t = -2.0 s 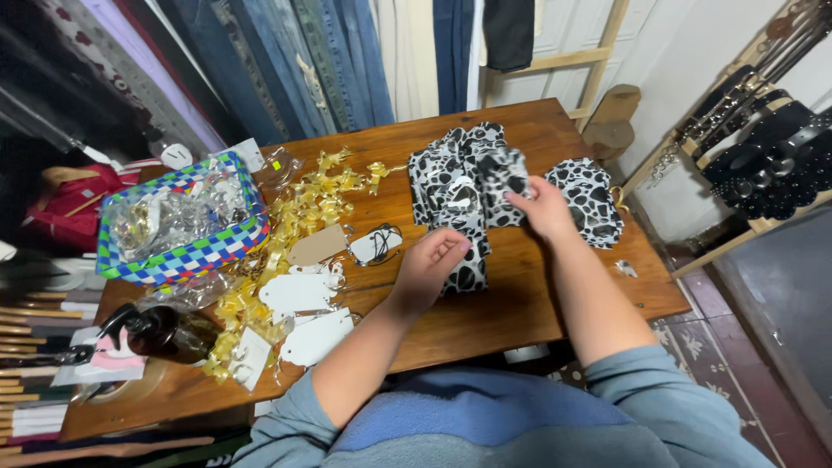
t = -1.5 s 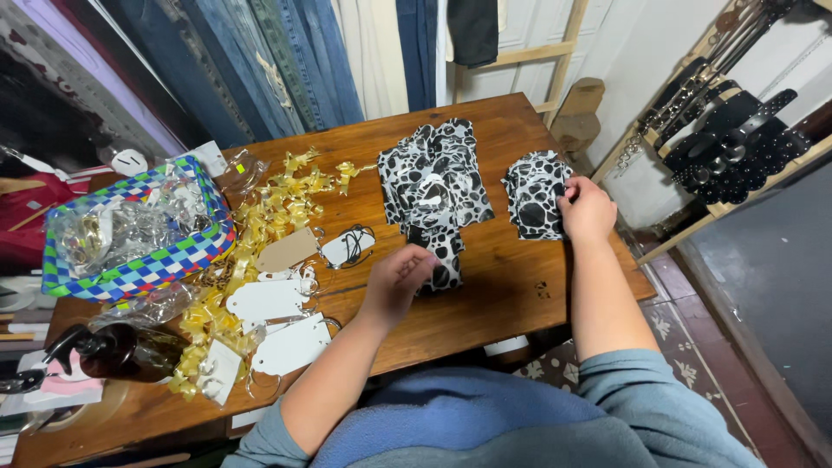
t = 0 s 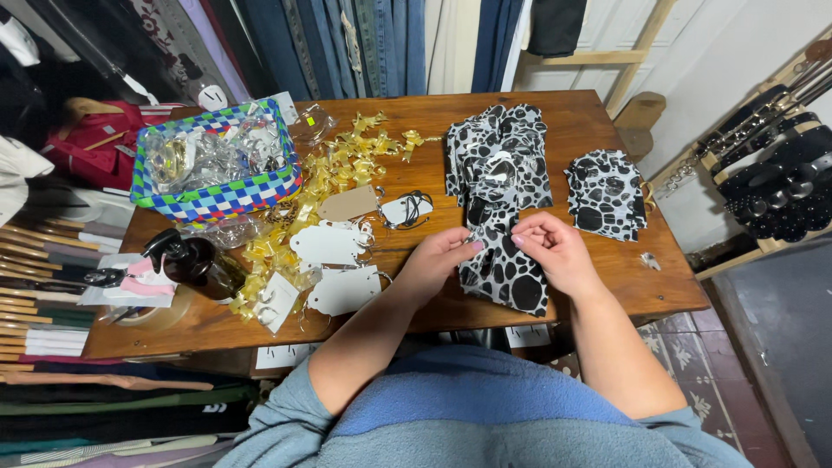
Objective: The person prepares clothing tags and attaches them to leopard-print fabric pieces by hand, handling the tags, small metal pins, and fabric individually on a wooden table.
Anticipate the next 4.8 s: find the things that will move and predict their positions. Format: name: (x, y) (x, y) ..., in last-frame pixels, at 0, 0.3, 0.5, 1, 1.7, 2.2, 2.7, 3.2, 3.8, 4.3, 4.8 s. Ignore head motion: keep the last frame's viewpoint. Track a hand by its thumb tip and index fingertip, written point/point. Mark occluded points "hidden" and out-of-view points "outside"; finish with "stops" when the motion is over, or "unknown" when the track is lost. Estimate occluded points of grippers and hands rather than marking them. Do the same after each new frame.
black-and-white spotted pouch: (506, 273) (499, 282) (501, 280) (504, 289) (603, 202) stops
black-and-white spotted pouch: hidden hidden hidden hidden (447, 244) (455, 250) (446, 252) (444, 246) (454, 248) (448, 243) (406, 220)
left hand: (485, 244)/(486, 255) (490, 246)/(476, 259) (489, 235)/(475, 258) (490, 245)/(494, 257) (429, 217)/(431, 233) (445, 227)/(452, 233) (442, 235)/(449, 237) (449, 238)/(454, 238) (434, 242)/(435, 248) (452, 257)/(437, 241) (405, 239)/(401, 241)
right hand: (517, 240)/(515, 229) (500, 260)/(503, 232) (505, 252)/(506, 237) (504, 255)/(506, 248) (629, 181)/(636, 181) (465, 247)/(465, 234) (457, 247)/(458, 237) (455, 250)/(454, 242) (477, 224)/(474, 219) (460, 255)/(455, 238) (432, 229)/(441, 228)

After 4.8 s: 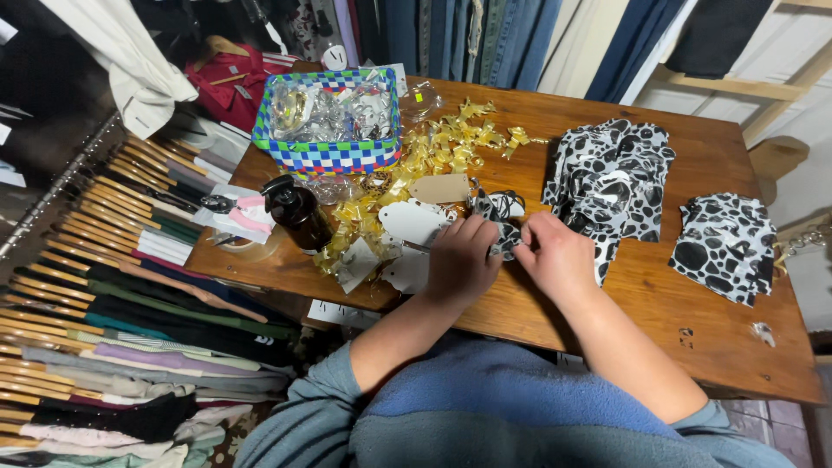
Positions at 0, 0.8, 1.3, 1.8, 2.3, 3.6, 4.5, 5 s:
black-and-white spotted pouch: (498, 226) (407, 230) (367, 225) (464, 213) (514, 221) (546, 256) (671, 285) (677, 290)
packet of gold jewelry: hidden hidden (395, 186) (496, 200) (526, 238) hidden hidden hidden
left hand: (493, 246)/(490, 248) (400, 242)/(401, 222) (350, 239)/(347, 227) (454, 218)/(439, 219) (503, 230)/(506, 217) (535, 235)/(538, 231) (630, 296)/(623, 284) (638, 291)/(634, 289)
right hand: (521, 242)/(531, 244) (431, 235)/(437, 219) (395, 199)/(397, 187) (505, 217)/(501, 209) (532, 254)/(547, 253) (549, 270)/(559, 245) (672, 301)/(666, 289) (693, 273)/(699, 274)

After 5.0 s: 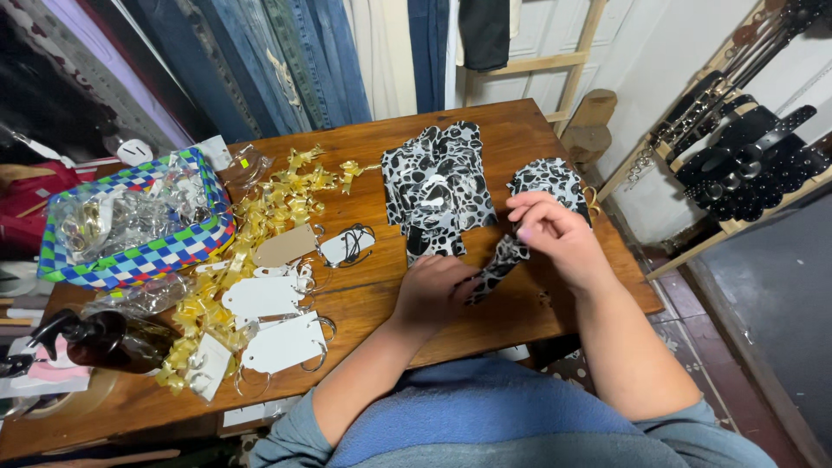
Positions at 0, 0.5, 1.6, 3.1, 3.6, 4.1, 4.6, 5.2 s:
black-and-white spotted pouch: (498, 266) (503, 276) (540, 204) (540, 215) stops
black-and-white spotted pouch: (434, 243) (434, 243) (434, 243) (354, 264) (345, 267) (350, 263) (352, 279) (346, 283)
left hand: (479, 276)/(477, 275) (485, 280)/(479, 294) (476, 275)/(476, 268) (355, 281)/(359, 268) (335, 278)/(339, 272) (341, 281)/(339, 279) (335, 284)/(331, 272) (335, 285)/(331, 278)
right hand: (510, 244)/(516, 243) (527, 258)/(536, 258) (549, 199)/(554, 175) (372, 265)/(367, 261) (353, 269)/(347, 255) (361, 264)/(359, 244) (357, 274)/(355, 251) (345, 283)/(348, 255)

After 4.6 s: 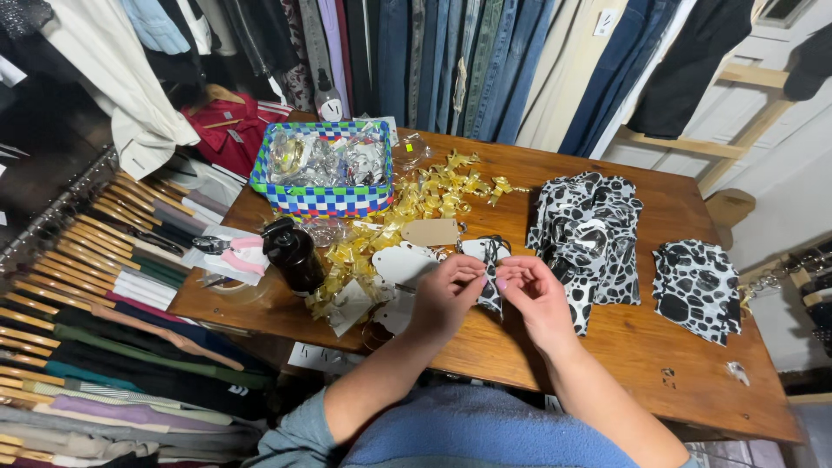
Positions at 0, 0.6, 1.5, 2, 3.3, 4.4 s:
black-and-white spotted pouch: (491, 283) (484, 285) (481, 275) (481, 278) (385, 230) (468, 244)
white card with silver hoop earrings: (346, 307) (346, 307) (346, 307) (346, 307) (451, 243) (561, 244)
left hand: (481, 282)/(480, 270) (479, 283)/(475, 275) (486, 310)/(483, 314) (481, 293)/(466, 283) (380, 243)/(370, 215) (469, 258)/(468, 237)
right hand: (501, 281)/(507, 259) (489, 284)/(500, 261) (497, 279)/(503, 265) (485, 279)/(491, 275) (479, 241)/(478, 214) (574, 249)/(584, 251)

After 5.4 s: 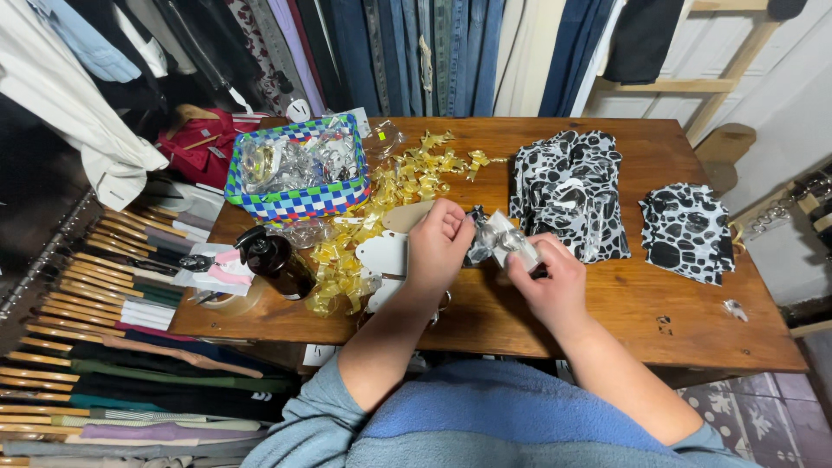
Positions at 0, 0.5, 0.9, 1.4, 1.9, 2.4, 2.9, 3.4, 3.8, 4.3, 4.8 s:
black-and-white spotted pouch: (477, 239) (476, 243) (477, 242) (480, 206) (465, 215) (483, 226) (489, 239) (467, 214) (492, 194) (493, 219) (546, 257)
white card with silver hoop earrings: (508, 242) (492, 261) (492, 262) (517, 249) hidden hidden hidden hidden hidden hidden hidden
left hand: (466, 221)/(462, 222) (469, 222)/(462, 231) (472, 223)/(463, 236) (496, 246)/(496, 249) (492, 234)/(484, 236) (488, 231)/(487, 239) (481, 222)/(476, 234) (494, 248)/(494, 256) (485, 238)/(484, 237) (518, 271)/(513, 277) (531, 251)/(528, 235)
right hand: (509, 251)/(531, 271) (492, 267)/(512, 279) (492, 270)/(511, 280) (507, 249)/(511, 263) (502, 244)/(508, 249) (502, 243)/(496, 235) (500, 251)/(491, 248) (503, 250)/(520, 273) (517, 239)/(504, 254) (528, 229)/(531, 250) (569, 248)/(552, 251)

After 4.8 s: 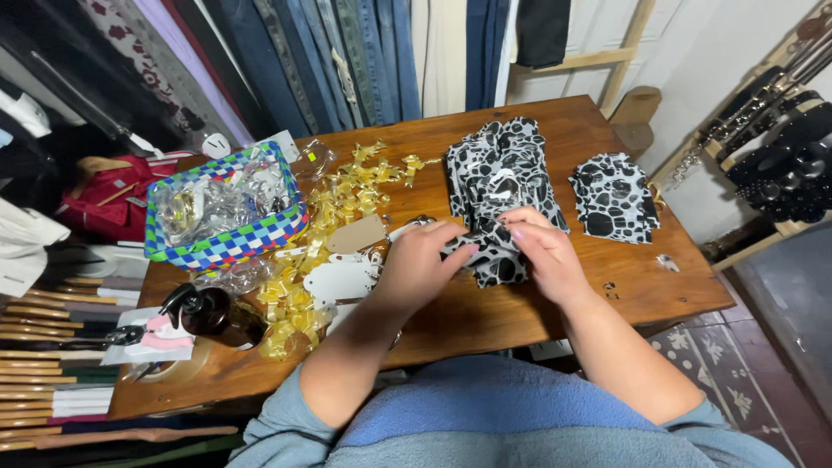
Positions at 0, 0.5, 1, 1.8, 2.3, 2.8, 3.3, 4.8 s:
black-and-white spotted pouch: (490, 250) (509, 263) (502, 303) (611, 203) (602, 199) (602, 195) (608, 203) hidden
left hand: (475, 246)/(469, 231) (497, 264)/(496, 257) (512, 292)/(501, 289) (500, 282)/(479, 237) (484, 279)/(479, 259) (517, 245)/(514, 244) (537, 226)/(537, 226) (551, 221)/(548, 213)
right hand: (510, 236)/(495, 242) (534, 239)/(531, 239) (521, 283)/(526, 285) (627, 224)/(661, 207) (590, 239)/(604, 200) (587, 235)/(591, 232) (644, 204)/(647, 206) (639, 185)/(637, 187)

